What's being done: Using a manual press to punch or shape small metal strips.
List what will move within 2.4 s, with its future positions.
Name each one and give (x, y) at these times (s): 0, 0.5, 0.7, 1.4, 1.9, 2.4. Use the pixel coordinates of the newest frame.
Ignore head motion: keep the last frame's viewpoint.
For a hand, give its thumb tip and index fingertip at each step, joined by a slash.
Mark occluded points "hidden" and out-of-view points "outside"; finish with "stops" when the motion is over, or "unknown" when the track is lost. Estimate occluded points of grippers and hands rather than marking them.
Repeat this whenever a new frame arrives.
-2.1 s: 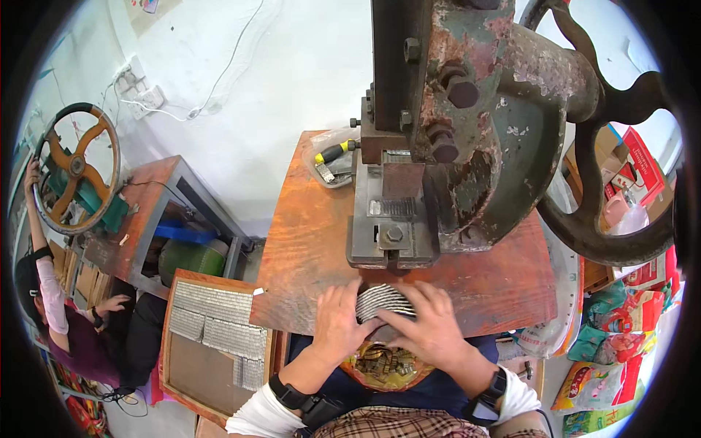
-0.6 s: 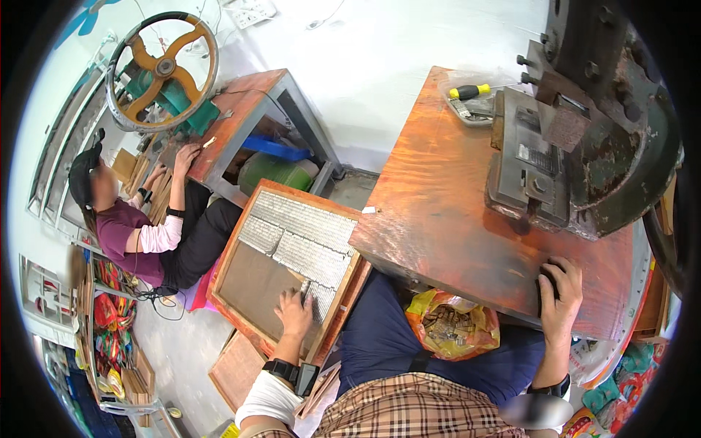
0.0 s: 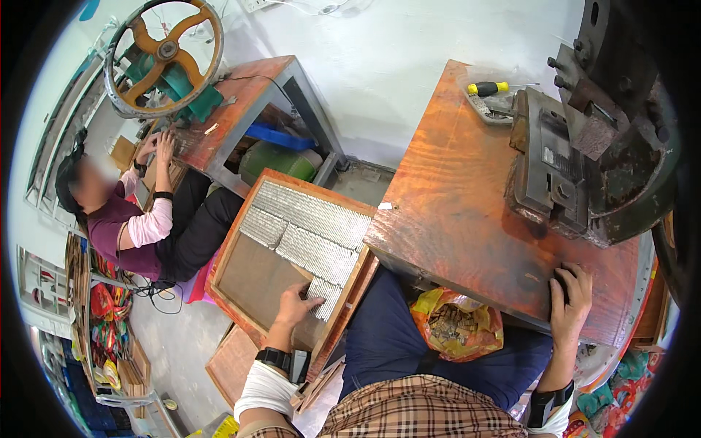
bunch of silver metal strips: (315, 293) (313, 294) (316, 290) (329, 281) (575, 165) (567, 162)
left hand: (319, 298)/(307, 282) (317, 301)/(306, 283) (316, 302)/(307, 283) (313, 284)/(305, 271) (545, 164)/(522, 141) (517, 148)/(522, 127)
right hand: (557, 283)/(562, 273) (558, 283)/(563, 274) (557, 284)/(562, 273) (545, 285)/(553, 275) (545, 285)/(553, 276) (557, 269)/(570, 255)

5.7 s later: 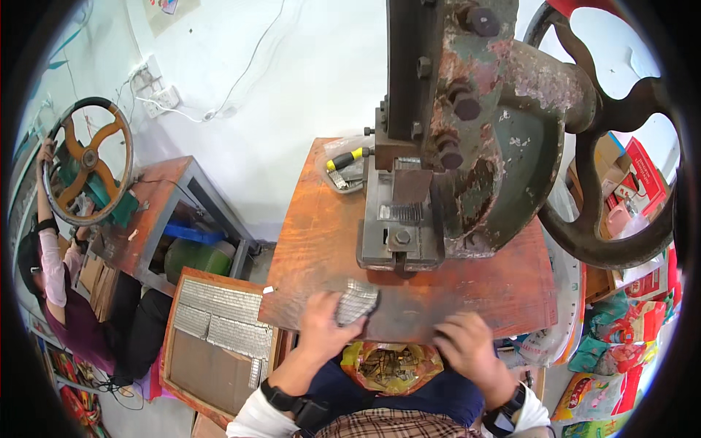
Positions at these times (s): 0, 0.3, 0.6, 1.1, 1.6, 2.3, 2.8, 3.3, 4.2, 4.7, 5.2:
bunch of silver metal strips: (357, 301) (379, 304) (385, 298) (355, 366) hidden hidden hidden hidden hidden hidden hidden
bunch of silver metal strips: (255, 373) (255, 373) (255, 373) (255, 373) (257, 370) (260, 369) (252, 325) (402, 217) stops
left hand: (353, 317)/(338, 292) (374, 325)/(364, 294) (390, 314)/(371, 284) (345, 348)/(366, 352) (260, 373)/(243, 367) (265, 378)/(254, 366) (262, 336)/(255, 322) (402, 201)/(382, 193) (385, 209)/(388, 181) (388, 210)/(387, 180) (388, 217)/(391, 196)
right hand: (437, 345)/(439, 328) (387, 328)/(382, 292) (404, 313)/(414, 282) (408, 308)/(413, 288) (416, 311)/(419, 296) (418, 308)/(422, 293) (410, 313)/(414, 297) (407, 314)/(411, 297) (418, 241)/(434, 207) (399, 229)/(423, 186) (455, 232)/(470, 195)

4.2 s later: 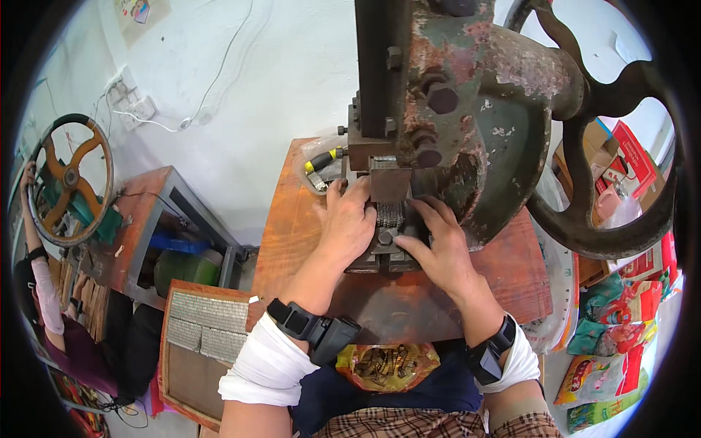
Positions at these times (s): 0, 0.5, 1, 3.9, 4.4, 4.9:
bunch of silver metal strips: (388, 215) (388, 211) (388, 215) (375, 216) (391, 214) (346, 206)
left hand: (366, 207)/(367, 178) (369, 208)/(366, 177) (369, 216)/(371, 193) (366, 218)/(366, 197) (369, 244)/(378, 197) (374, 220)/(353, 192)
right hand: (402, 239)/(416, 202) (381, 228)/(404, 181) (440, 229)/(454, 189) unknown

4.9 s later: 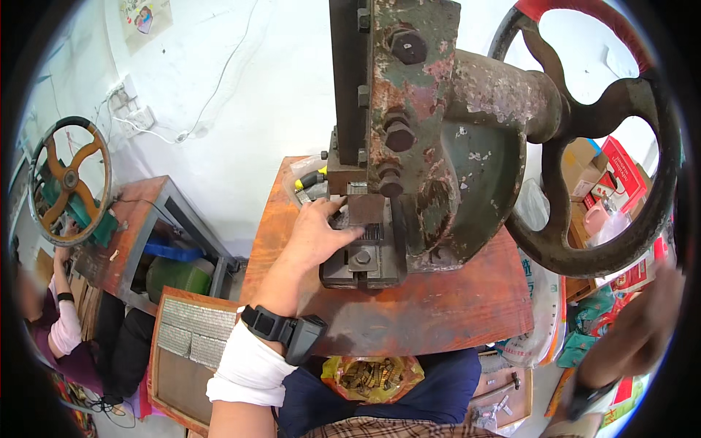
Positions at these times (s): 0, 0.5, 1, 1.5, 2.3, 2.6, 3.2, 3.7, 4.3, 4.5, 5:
bunch of silver metal strips: (348, 218) (286, 290) (374, 316) (374, 316) hidden hidden hidden hidden hidden hidden hidden
bunch of silver metal strips: (165, 336) (165, 336) (165, 336) (165, 336) (165, 336) (165, 336) (165, 336) (165, 337) (164, 350) (164, 351) (172, 337)
left hand: (373, 234)/(356, 205) (297, 300)/(285, 285) (368, 331)/(358, 307) (379, 328)/(367, 311) (212, 350)/(206, 347) (194, 328)/(183, 322) (184, 339)/(172, 332) (181, 352)/(170, 341) (185, 366)/(168, 356) (182, 359)/(165, 355) (180, 338)/(184, 337)

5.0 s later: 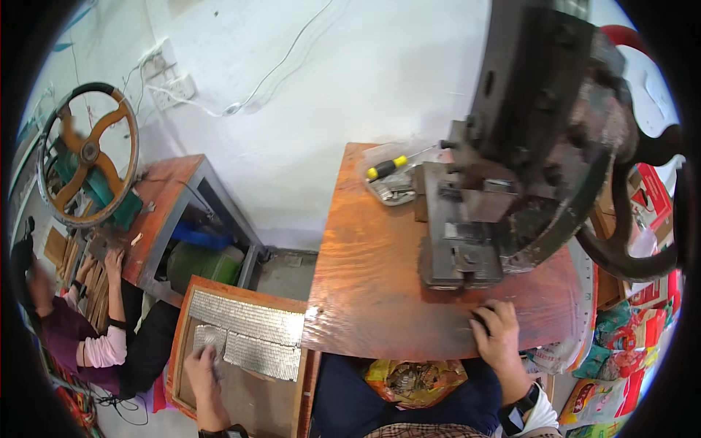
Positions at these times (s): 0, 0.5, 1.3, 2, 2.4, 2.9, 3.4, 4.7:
bunch of silver metal strips: (211, 353) (280, 328) (460, 232) (470, 236) stops
left hand: (212, 348)/(215, 346) (455, 228)/(429, 222) (457, 248)/(443, 208) (457, 248)/(445, 214) (448, 216)/(440, 196) (438, 212)/(430, 195) (444, 215)/(428, 191) (446, 227)/(446, 201)
right hand: (475, 323)/(480, 312) (470, 327)/(474, 316) (467, 331)/(473, 318) (465, 256)/(477, 218) (465, 251)/(475, 216) (458, 256)/(473, 211) (453, 254)/(476, 204) (459, 247)/(483, 203)

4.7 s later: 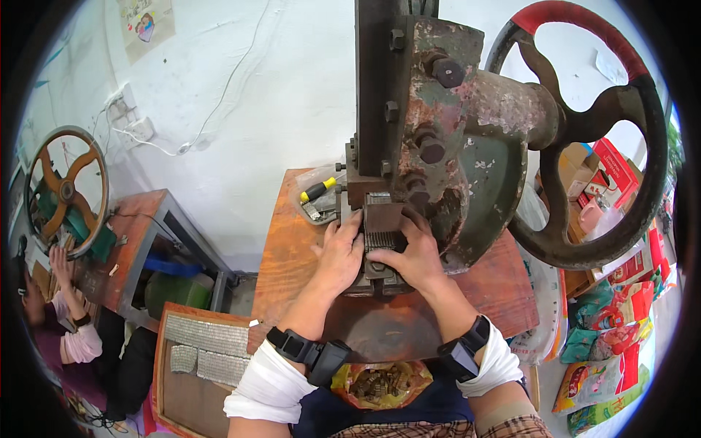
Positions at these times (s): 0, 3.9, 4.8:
bunch of silver metal strips: (381, 240) (335, 240) (375, 328)
left hand: (362, 239)/(362, 214) (339, 255)/(320, 238) (375, 347)/(360, 316)

